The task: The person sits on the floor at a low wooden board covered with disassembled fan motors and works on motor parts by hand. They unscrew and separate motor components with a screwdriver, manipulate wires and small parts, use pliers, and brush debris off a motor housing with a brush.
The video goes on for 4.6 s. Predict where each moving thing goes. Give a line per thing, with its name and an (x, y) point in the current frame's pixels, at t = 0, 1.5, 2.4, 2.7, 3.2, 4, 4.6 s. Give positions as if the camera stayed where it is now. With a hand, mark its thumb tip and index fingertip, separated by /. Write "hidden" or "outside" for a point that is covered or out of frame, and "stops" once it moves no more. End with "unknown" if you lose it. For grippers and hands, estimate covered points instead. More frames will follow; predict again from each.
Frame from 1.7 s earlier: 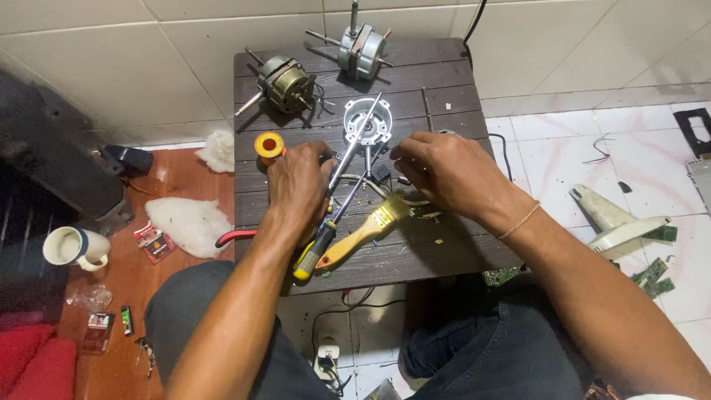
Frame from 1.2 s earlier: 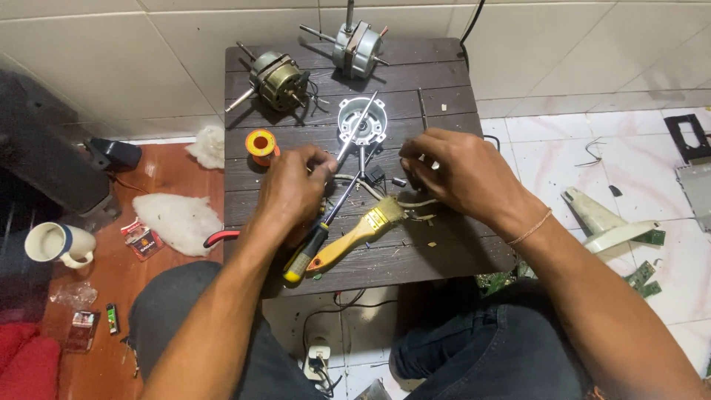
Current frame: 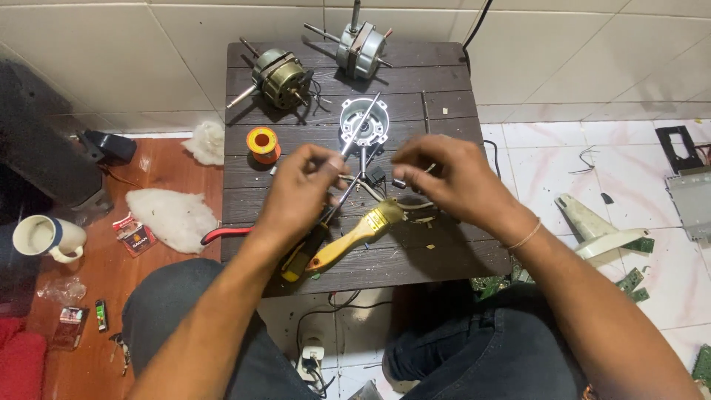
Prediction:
yellow-handled paintbrush: (355, 236) (355, 236) (382, 211) (376, 215) (374, 209) hidden hidden
left hand: (336, 162)/(338, 159) (310, 182)/(321, 181) (385, 250)/(399, 238) (386, 254)/(402, 241) (363, 248)/(362, 240) (381, 227)/(380, 228) (383, 224)/(385, 227)
right hand: (402, 173)/(401, 164) (341, 181)/(344, 180) (384, 169)/(379, 164) (387, 169)/(381, 165) (393, 177)/(388, 172) (395, 358)/(411, 349) (374, 328)/(373, 323)

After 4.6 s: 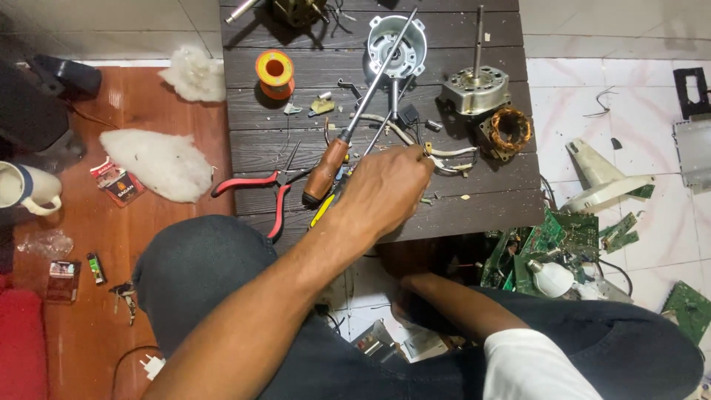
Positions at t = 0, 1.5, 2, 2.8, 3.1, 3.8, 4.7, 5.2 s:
yellow-handled paintbrush: hidden hidden hidden (362, 144) (335, 109) (360, 101) (368, 116) (368, 116)
left hand: (418, 177)/(418, 179) (421, 177)/(415, 175) (424, 184)/(422, 182) (346, 129)/(341, 100) (314, 112)/(318, 96) (339, 126)/(338, 104) (375, 179)/(372, 182) (408, 187)/(404, 182)
right hand: (375, 277)/(373, 271) (479, 184)/(474, 174) (478, 182)/(475, 172) (431, 159)/(429, 155) (436, 171)/(429, 162) (457, 176)/(449, 169) (458, 165)/(450, 160) (433, 193)/(432, 181)

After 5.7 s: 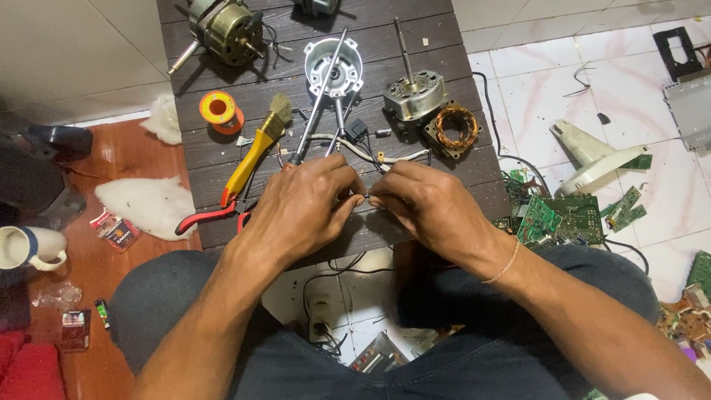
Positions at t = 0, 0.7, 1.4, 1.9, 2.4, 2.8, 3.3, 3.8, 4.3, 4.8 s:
small black component with wires: (312, 228) (312, 228) (325, 219) (361, 188) (362, 178) (364, 177) (375, 186) (386, 200) hidden hidden
left hand: (352, 195)/(352, 190) (301, 181)/(299, 177) (319, 224)/(321, 218) (349, 193)/(359, 181) (350, 185)/(358, 173) (355, 184)/(360, 179) (370, 203)/(367, 178) (256, 158)/(264, 145) (282, 169)/(279, 166) (286, 173)/(280, 171)
right hand: (382, 199)/(378, 198) (404, 197)/(399, 193) (405, 193)/(401, 188) (381, 200)/(372, 177) (387, 198)/(378, 191) (385, 208)/(380, 192) (385, 207)/(385, 177) (393, 208)/(393, 199) (399, 181)/(397, 172) (407, 186)/(403, 180)

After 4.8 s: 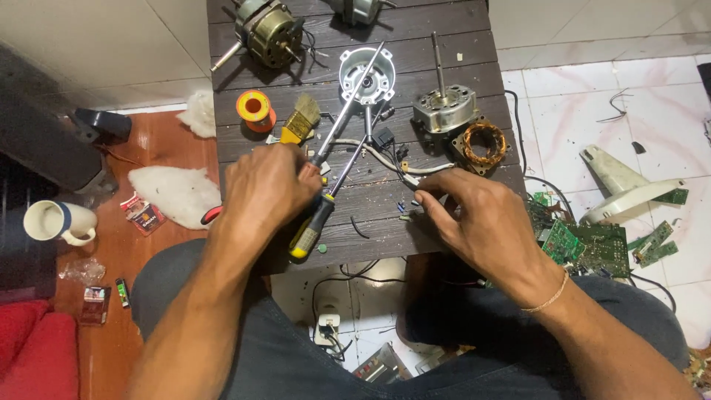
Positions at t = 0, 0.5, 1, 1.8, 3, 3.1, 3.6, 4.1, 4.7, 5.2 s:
long wooden-handled screwdriver: (333, 134) (326, 108) stops
yellow and black screwdriver: (331, 196) (331, 196) (331, 196) (331, 196) (339, 202) (339, 201) (352, 197) stops
small dark cylindrical capacitor: hidden hidden hidden hidden hidden hidden (343, 186) (343, 186) (343, 186) (329, 168)
left hand: (310, 175)/(304, 173) (297, 159)/(293, 154) (308, 175)/(317, 172) (340, 158)/(349, 150) (311, 203)/(315, 198) (308, 193)/(313, 193) (328, 191)/(338, 185) (303, 184)/(308, 179) (305, 180)/(319, 177) (331, 188)/(344, 194)
right hand: (427, 197)/(424, 190) (421, 197)/(420, 191) (417, 201)/(421, 194) (418, 203)/(419, 197) (415, 212)/(418, 205) (416, 214)/(417, 209) (410, 218)/(413, 214) (405, 227)/(410, 223) stops

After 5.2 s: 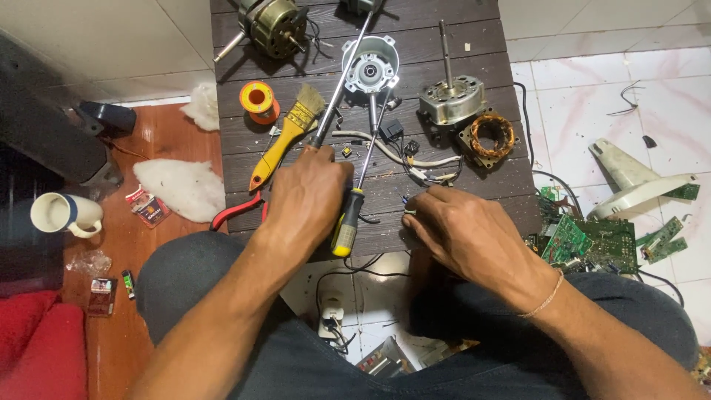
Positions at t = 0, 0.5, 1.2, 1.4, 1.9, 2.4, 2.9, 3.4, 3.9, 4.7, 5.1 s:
small dark cylindrical capacitor: (335, 158) (319, 136) (318, 137) (319, 133) (316, 137) (297, 132) (300, 133) (314, 147) (318, 152) (319, 149) (315, 146)
left hand: (336, 179)/(349, 185) (314, 154)/(318, 139) (314, 148)/(321, 138) (314, 145)/(322, 135) (311, 150)/(318, 136) (293, 144)/(303, 131) (295, 149)/(305, 129) (309, 157)/(310, 144) (314, 163)/(315, 148) (313, 161)/(314, 147) (309, 156)/(313, 141)
right hand: (413, 217)/(414, 211) (412, 215)/(414, 208) (430, 186)/(429, 183) (434, 177)/(437, 171) (417, 112)/(412, 109) (398, 146)/(388, 133) (437, 125)/(427, 117) (434, 139)/(429, 133) (424, 153)/(420, 137) (450, 137)/(440, 122) (450, 141)/(430, 121)

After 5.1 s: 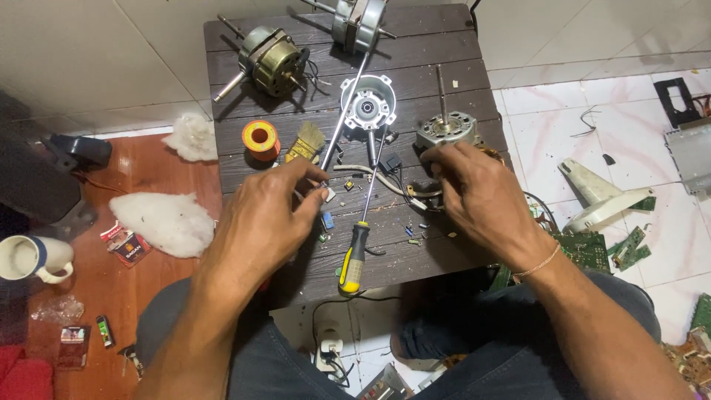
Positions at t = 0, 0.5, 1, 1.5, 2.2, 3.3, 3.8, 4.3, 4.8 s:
small dark cylindrical capacitor: (321, 186) (328, 187) (329, 188) (334, 190) (373, 204) (377, 211) (378, 210) stops
left hand: (316, 196)/(318, 180) (322, 196)/(326, 184) (325, 199)/(330, 187) (328, 202)/(335, 187) (366, 213)/(379, 192) (360, 224)/(375, 198) (358, 223)/(375, 200) (356, 218)/(373, 206) (373, 222)/(380, 199)
right hand: (446, 176)/(427, 157) (422, 188)/(414, 181) (362, 191)/(365, 190) (361, 183)/(361, 174) (392, 207)/(385, 194) (388, 224)/(388, 208) (387, 222)/(385, 212) (390, 213)/(389, 209) (403, 218)/(400, 209)

